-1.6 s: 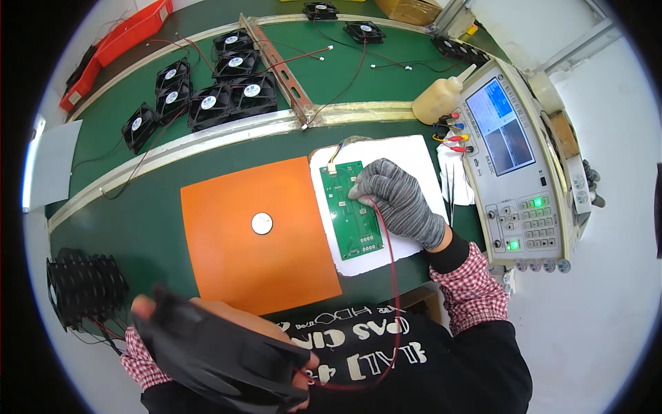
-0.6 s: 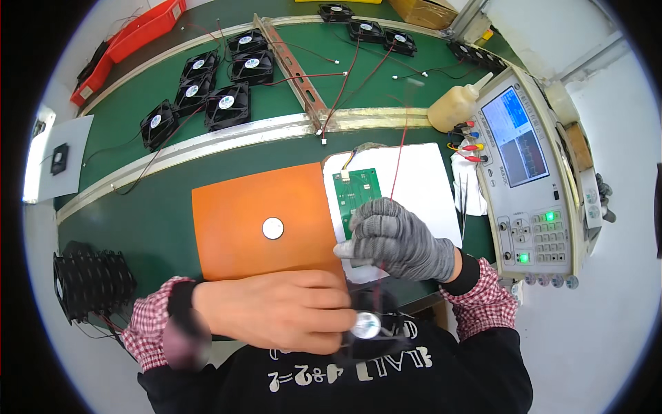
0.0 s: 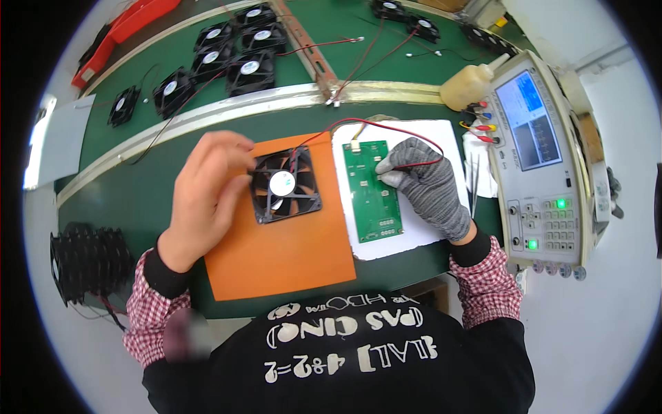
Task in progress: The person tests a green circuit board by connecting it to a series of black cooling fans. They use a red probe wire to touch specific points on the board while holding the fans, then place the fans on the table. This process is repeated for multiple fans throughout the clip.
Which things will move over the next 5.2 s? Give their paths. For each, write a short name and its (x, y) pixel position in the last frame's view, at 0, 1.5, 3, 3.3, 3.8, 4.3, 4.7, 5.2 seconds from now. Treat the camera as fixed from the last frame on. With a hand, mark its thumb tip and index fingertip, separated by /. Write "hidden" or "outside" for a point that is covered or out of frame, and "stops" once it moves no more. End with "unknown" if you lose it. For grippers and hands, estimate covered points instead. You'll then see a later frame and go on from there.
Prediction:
black cooling fan: (284, 184) (275, 320) outside stops
black cooling fan: (251, 72) (251, 72) (281, 193) (283, 195) (208, 287) (419, 66) outside outside
black cooling fan: (210, 62) (210, 62) (210, 62) (210, 62) (210, 62) (210, 62) (246, 65) (153, 87)
left hand: (257, 194)/(250, 162) (290, 309)/(281, 277) (260, 194)/(253, 156) (296, 225)/(290, 148) (274, 338)/(329, 286) (357, 117)/(381, 75) (242, 90)/(239, 86) (170, 145)/(166, 146)
right hand: (387, 177)/(383, 168) (381, 185)/(377, 178) (379, 183)/(384, 174) (378, 182)/(383, 173) (379, 187)/(384, 174) (385, 179)/(391, 167) (394, 178)/(399, 150) (401, 160)/(396, 151)

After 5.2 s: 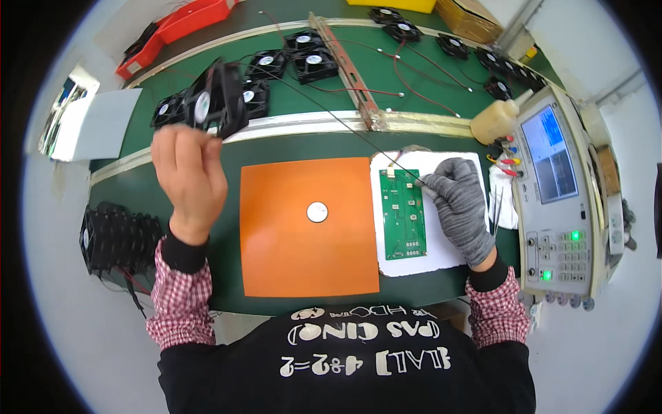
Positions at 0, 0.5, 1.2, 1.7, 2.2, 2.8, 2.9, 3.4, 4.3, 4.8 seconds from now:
black cooling fan: (215, 100) (335, 216) (261, 298) (401, 80) (430, 59) stops
black cooling fan: (251, 99) (251, 99) (251, 99) (251, 99) (385, 263) (332, 216) (330, 217) (327, 214) (204, 198) (229, 156)
left hand: (223, 153)/(221, 153) (340, 257)/(340, 180) (292, 379)/(347, 264) (356, 101)/(333, 63) (330, 250)/(334, 253) (321, 248)/(314, 217) (329, 250)/(322, 188) (333, 247)/(332, 177) (183, 211)/(189, 168) (244, 173)/(212, 150)
right hand: (430, 188)/(425, 179) (409, 208)/(417, 200) (411, 208)/(415, 199) (428, 192)/(434, 185) (401, 229)/(396, 209) (410, 201)/(411, 193) (409, 205)/(412, 197) (407, 207)/(412, 200) (411, 259)/(409, 252) (392, 273)/(388, 262)

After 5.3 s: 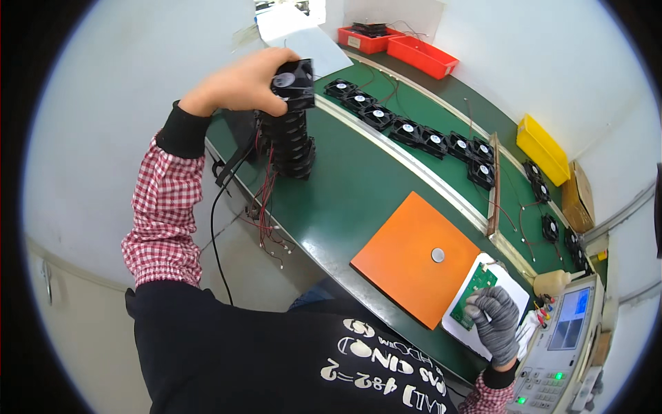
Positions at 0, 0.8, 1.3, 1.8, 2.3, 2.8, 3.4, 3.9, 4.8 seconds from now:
black cooling fan: (540, 190) (538, 189) (546, 228) (581, 232) (581, 232) hidden hidden hidden hidden
black cooling fan: (291, 85) (326, 95) stops
black cooling fan: (481, 173) (481, 173) (481, 173) (492, 184) (462, 221) (456, 260) (466, 265) (469, 279) (554, 209)
black cooling fan: (460, 146) (460, 146) (460, 146) (460, 146) (460, 146) (460, 146) (460, 146) (460, 146) (512, 249)
black cooling fan: (532, 170) (535, 173) (536, 212) (567, 229) stops
left hand: (280, 103)/(301, 61) (387, 282)/(407, 246) (426, 236)/(442, 222) (481, 195)/(481, 189) (428, 221)/(434, 222) (435, 247)/(452, 234) (443, 283)/(480, 257) (430, 314)/(471, 264) (493, 242)/(507, 237)
right hand: (467, 309)/(473, 301) (525, 188)/(536, 176) (534, 222)/(539, 216) (500, 273)/(512, 250) (495, 299)/(493, 292) (479, 296)/(486, 291) (473, 299)/(478, 293) (473, 299)/(479, 292) (493, 295)/(517, 280)

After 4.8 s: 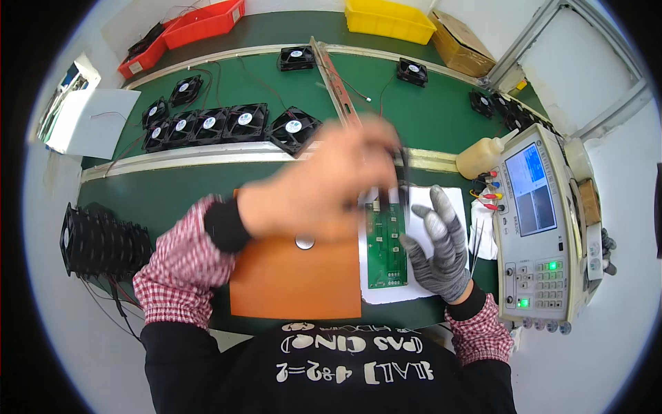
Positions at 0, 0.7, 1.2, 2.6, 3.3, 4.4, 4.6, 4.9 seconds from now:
black cooling fan: (385, 176) (316, 242) (326, 318) (453, 102) stops
black cooling fan: (294, 130) (294, 130) (294, 130) (221, 151) (326, 257) (410, 84) stops
black cooling fan: (246, 122) (246, 122) (246, 122) (246, 122) (246, 122) (377, 238) (332, 305) (279, 195)
left hand: (352, 185)/(364, 169) (317, 277)/(324, 210) (315, 328)/(331, 285) (244, 175)/(217, 114) (318, 277)/(335, 236) (371, 239)/(406, 220) (313, 296)/(352, 293) (267, 212)/(291, 195)
right hand: (402, 237)/(415, 215) (391, 235)/(395, 226) (387, 241)/(392, 232) (410, 223)/(406, 214) (390, 241)/(390, 230) (406, 233)/(425, 196) (394, 250)/(386, 232) (398, 231)/(394, 221)

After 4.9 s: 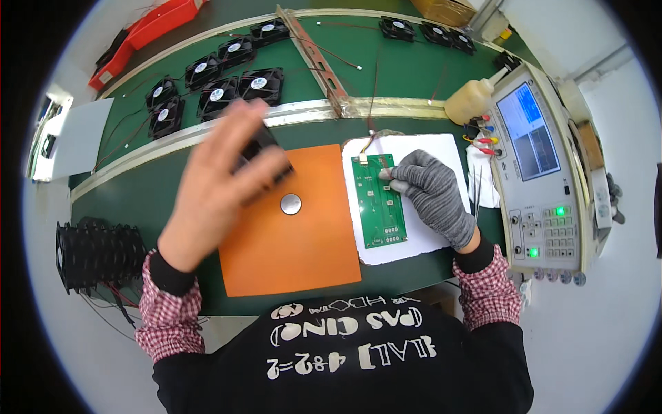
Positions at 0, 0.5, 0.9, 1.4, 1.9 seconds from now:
black cooling fan: (261, 155) (302, 196) (238, 286) (373, 232) (421, 24)
black cooling fan: (261, 87) (261, 87) (261, 87) (261, 87) (362, 152)
left hand: (252, 177)/(275, 155) (310, 230)/(302, 159) (287, 369)/(312, 245) (359, 212)/(356, 139) (347, 181)/(384, 138)
right hand: (396, 186)/(391, 175) (391, 196)/(392, 185) (387, 198)/(391, 186) (386, 196)/(393, 188) (405, 174)/(428, 132)

